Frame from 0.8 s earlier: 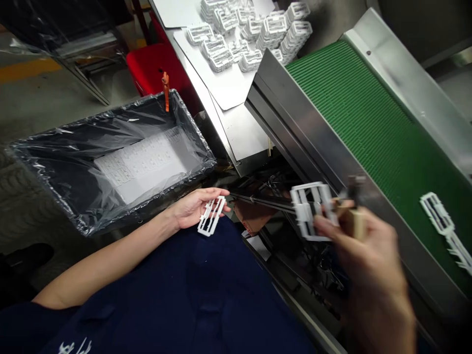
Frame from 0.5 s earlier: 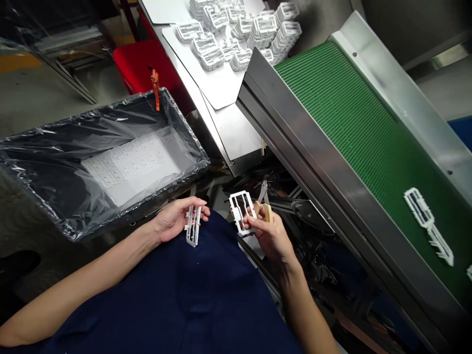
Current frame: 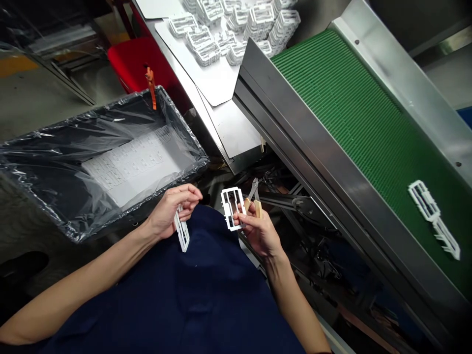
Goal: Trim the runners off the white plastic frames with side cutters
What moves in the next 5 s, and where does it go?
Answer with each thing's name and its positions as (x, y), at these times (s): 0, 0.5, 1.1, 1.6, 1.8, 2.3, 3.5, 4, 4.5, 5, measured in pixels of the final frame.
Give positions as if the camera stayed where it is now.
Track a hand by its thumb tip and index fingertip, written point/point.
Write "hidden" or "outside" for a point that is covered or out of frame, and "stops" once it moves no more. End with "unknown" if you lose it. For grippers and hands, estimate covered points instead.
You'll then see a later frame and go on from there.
white plastic frame: (181, 229) (189, 229) (184, 226) (184, 226) (184, 227) (176, 238) hidden hidden hidden hidden
white plastic frame: (233, 208) (226, 210) (224, 203) (222, 201) (225, 207) (227, 185) (208, 228) (213, 231) (216, 235) (217, 234)
side cutters with beige handles: (254, 198) (247, 199) (252, 198) (258, 193) (249, 178) (262, 176) (230, 221) (236, 225) (238, 227) (251, 218)
left hand: (199, 198)/(200, 199) (231, 206)/(225, 200) (217, 189)/(211, 196) (214, 188)/(209, 195) (219, 191)/(213, 198) (214, 203)/(213, 199) (204, 216)/(207, 221) (213, 215)/(212, 222) (220, 220)/(216, 225) (221, 220)/(220, 226)
right hand: (239, 215)/(240, 208) (231, 214)/(232, 208) (245, 201)/(237, 202) (242, 204)/(244, 202) (235, 193)/(239, 191) (242, 180)/(248, 180) (235, 232)/(231, 222) (256, 234)/(249, 224) (264, 232)/(254, 224) (256, 227)/(255, 225)

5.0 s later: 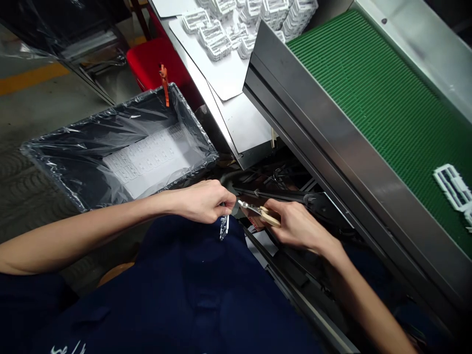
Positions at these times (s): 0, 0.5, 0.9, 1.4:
white plastic frame: (224, 225) (236, 213) (241, 206) (239, 204)
side cutters with beige handles: (259, 211) (254, 200) (263, 195) (262, 195)
left hand: (228, 211)/(227, 217) (227, 189)/(230, 189) (226, 197)/(228, 195) (238, 191)/(240, 194)
right hand: (264, 221)/(263, 219) (238, 209)/(243, 208) (245, 200)/(252, 202) (244, 200)/(251, 201)

